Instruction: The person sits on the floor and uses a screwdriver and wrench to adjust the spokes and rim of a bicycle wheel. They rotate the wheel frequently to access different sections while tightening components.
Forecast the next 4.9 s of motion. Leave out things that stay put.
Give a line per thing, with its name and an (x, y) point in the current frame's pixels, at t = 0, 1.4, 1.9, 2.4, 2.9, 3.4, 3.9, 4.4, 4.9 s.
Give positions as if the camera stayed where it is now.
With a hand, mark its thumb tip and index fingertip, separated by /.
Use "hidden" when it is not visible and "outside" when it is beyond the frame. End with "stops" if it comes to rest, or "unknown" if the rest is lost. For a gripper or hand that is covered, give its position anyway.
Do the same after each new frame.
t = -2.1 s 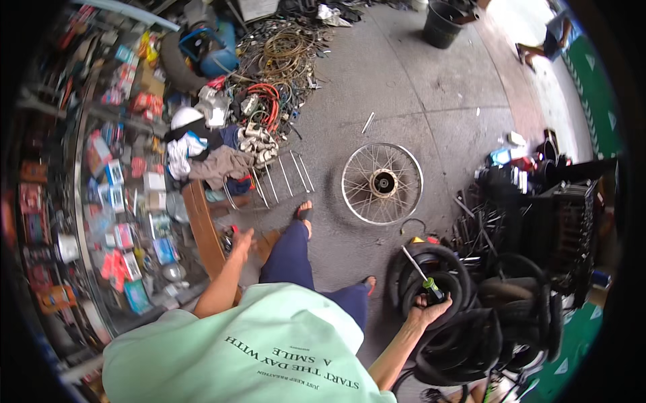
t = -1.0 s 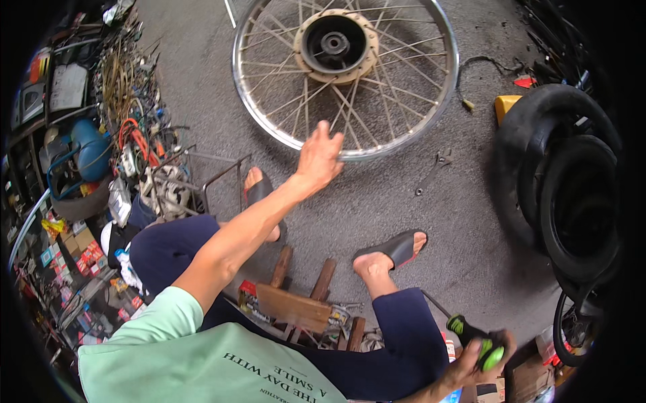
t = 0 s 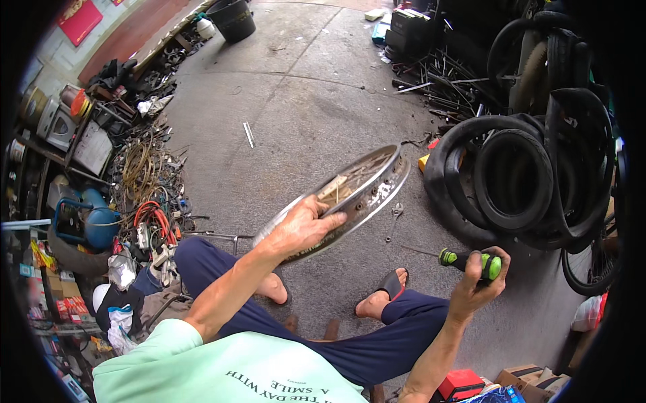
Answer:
spoked metal wheel: (338, 199) (286, 210) (281, 212) (285, 215) (297, 219) (291, 211) (283, 209) stops
green and black screwdriver: (462, 261) (378, 178) (342, 195) (318, 215) (340, 210) (342, 183) (309, 184) (344, 187) (316, 219)
left hand: (344, 217)/(339, 221) (296, 203)/(295, 180) (297, 209)/(298, 191) (307, 220)/(310, 193) (323, 222)/(325, 202) (303, 218)/(312, 204) (287, 205)/(298, 194) (271, 192)/(289, 194) (274, 189)/(290, 189)
right hand: (477, 255)/(487, 252) (442, 186)/(438, 139) (346, 183)/(410, 146) (315, 206)/(397, 137) (350, 196)/(398, 144) (361, 160)/(395, 107) (306, 180)/(365, 116) (364, 180)/(408, 107) (306, 231)/(390, 156)

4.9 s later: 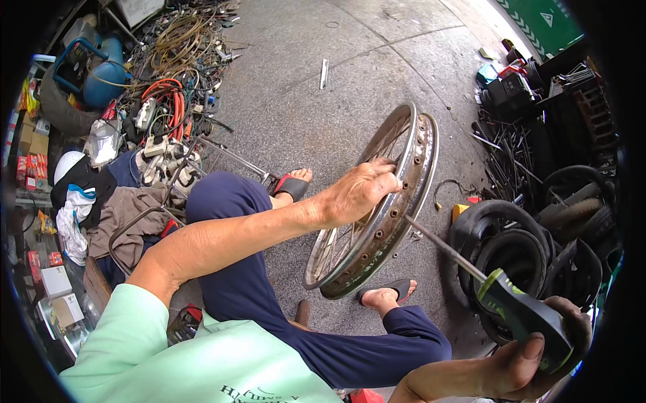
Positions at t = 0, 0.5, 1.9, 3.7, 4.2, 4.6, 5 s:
spoked metal wheel: (371, 201) (375, 197) (372, 206) (375, 204) (386, 213) (386, 211) (381, 203)
green and black screwdriver: (505, 297) (484, 300) (482, 262) (426, 270) (430, 277) (427, 273) (418, 269)
left hand: (396, 184)/(399, 188) (377, 200)/(384, 189) (382, 198)/(397, 182) (400, 242)/(414, 223) (405, 239)/(419, 227) (394, 236)/(415, 227) (388, 232)/(405, 224)
right hand: (534, 328)/(580, 310) (474, 309)/(537, 290) (469, 242)/(480, 243) (440, 221)/(433, 228) (443, 229)/(435, 239) (436, 226)/(432, 238) (426, 217)/(424, 228)

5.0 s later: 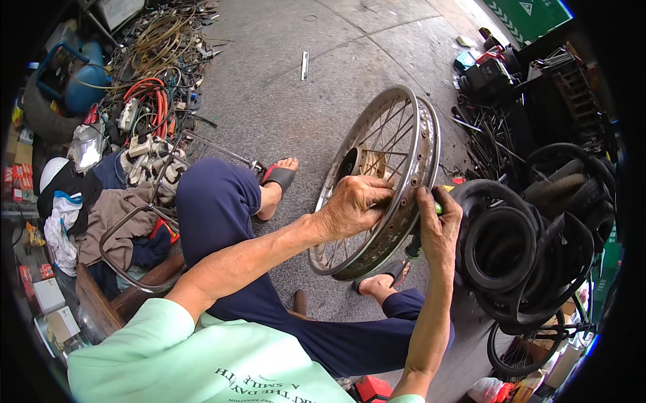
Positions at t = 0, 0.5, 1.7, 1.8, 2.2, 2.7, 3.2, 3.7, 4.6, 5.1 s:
spoked metal wheel: (374, 179) (371, 175) (373, 180) (372, 180) (373, 182) (378, 175) (383, 189) (365, 210) (357, 187) (360, 196)
green and black screwdriver: (417, 240) (412, 233) (482, 254) (476, 246) (484, 231) (512, 235) (454, 273) (379, 300) (354, 279) (486, 307)
left hand: (383, 207)/(399, 197) (383, 199)/(399, 190) (394, 224)/(392, 186) (394, 219)/(394, 193) (396, 218)/(396, 197) (398, 214)/(401, 182) (403, 227)/(409, 205) (363, 284)/(369, 279) (337, 259)/(346, 255) (330, 250)/(336, 239)
right hand: (420, 188)/(419, 200) (414, 177)/(414, 189) (569, 320)/(549, 291) (568, 309)/(544, 281) (546, 227)/(556, 211) (534, 242)/(552, 239) (467, 231)/(463, 232) (389, 270)/(386, 275) (375, 253)/(371, 260) (513, 285)/(507, 289)

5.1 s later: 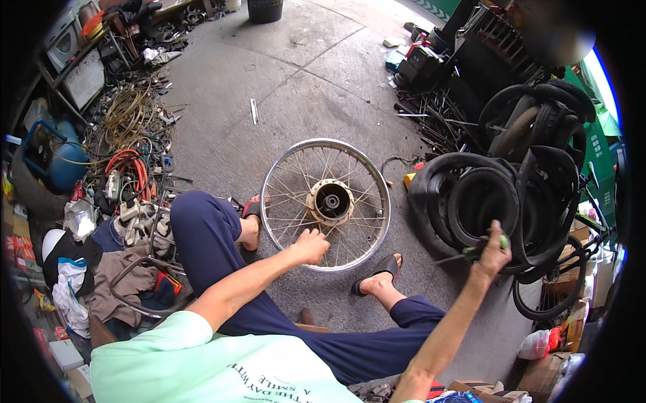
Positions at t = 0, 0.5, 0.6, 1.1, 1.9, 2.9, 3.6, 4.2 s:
spoked metal wheel: (328, 204) (334, 201) (334, 201) (322, 211) (324, 218) (332, 217) (317, 228) (310, 213)
green and black screwdriver: (474, 251) (446, 284) (413, 283) (363, 268) stops
left hand: (317, 259)/(320, 249) (274, 168)/(272, 152) (256, 168)/(252, 159) (260, 201)/(249, 206) (263, 193)/(257, 200) (265, 196)/(259, 200) (336, 235)/(341, 227) (355, 245)/(359, 243)
right hand: (495, 222)/(491, 230) (445, 261)/(443, 274) (411, 262)/(411, 273) (387, 255)/(395, 254) (384, 234)/(383, 230) (356, 261)/(361, 262) (382, 249)/(367, 258) (380, 227)/(374, 239)

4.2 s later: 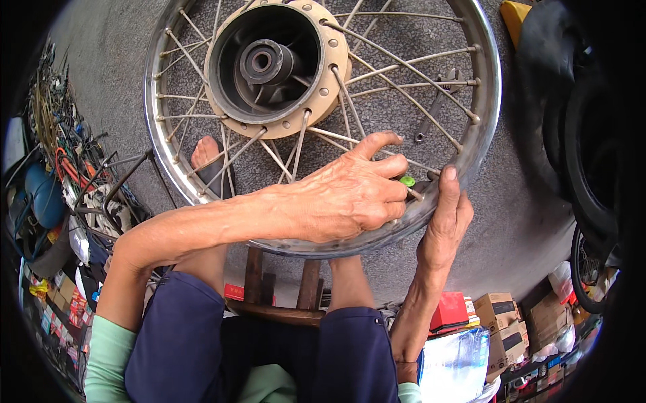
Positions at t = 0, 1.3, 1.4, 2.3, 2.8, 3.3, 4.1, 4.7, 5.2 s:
spoked metal wheel: (293, 81) (295, 82) (292, 81) (248, 66) (194, 328) (158, 133) (128, 199) (122, 187) (123, 182)
small adjustable wrench: (440, 96) (440, 96) (440, 96) (490, 150) hidden hidden hidden hidden hidden
left hand: (376, 216)/(388, 209) (362, 228)/(379, 210) (348, 246)/(369, 225) (254, 309)/(304, 279) outside unknown
right hand: (450, 169)/(430, 180) (442, 124)/(456, 118) (433, 126)/(451, 119) (465, 153)/(460, 158) outside unknown

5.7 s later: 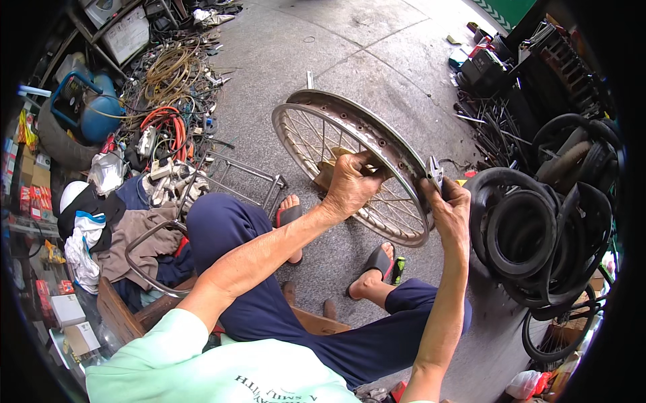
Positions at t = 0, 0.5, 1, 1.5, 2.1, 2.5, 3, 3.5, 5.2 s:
spoked metal wheel: (351, 166) (351, 165) (354, 165) (354, 166) (358, 169) (363, 171) (365, 166) (366, 163) (360, 163)
small adjustable wrench: (436, 176) (435, 175) (434, 174) (433, 174) (434, 166) (415, 200) (396, 188) (386, 186) (405, 182)
left hand: (390, 172)/(392, 166) (388, 170)/(392, 166) (390, 172)/(393, 169) (389, 170)/(391, 167) (365, 148)/(408, 128) (395, 145)/(418, 124) (398, 138)/(417, 115) (399, 135)/(413, 112) (379, 131)/(403, 112)
right hand: (423, 180)/(422, 180) (424, 181)/(423, 176) (424, 180)/(422, 176) (423, 182)/(422, 176) (430, 173)/(443, 158) (414, 202)/(404, 202) (408, 170)/(397, 171) (403, 162)/(379, 171) (410, 161)/(400, 174)

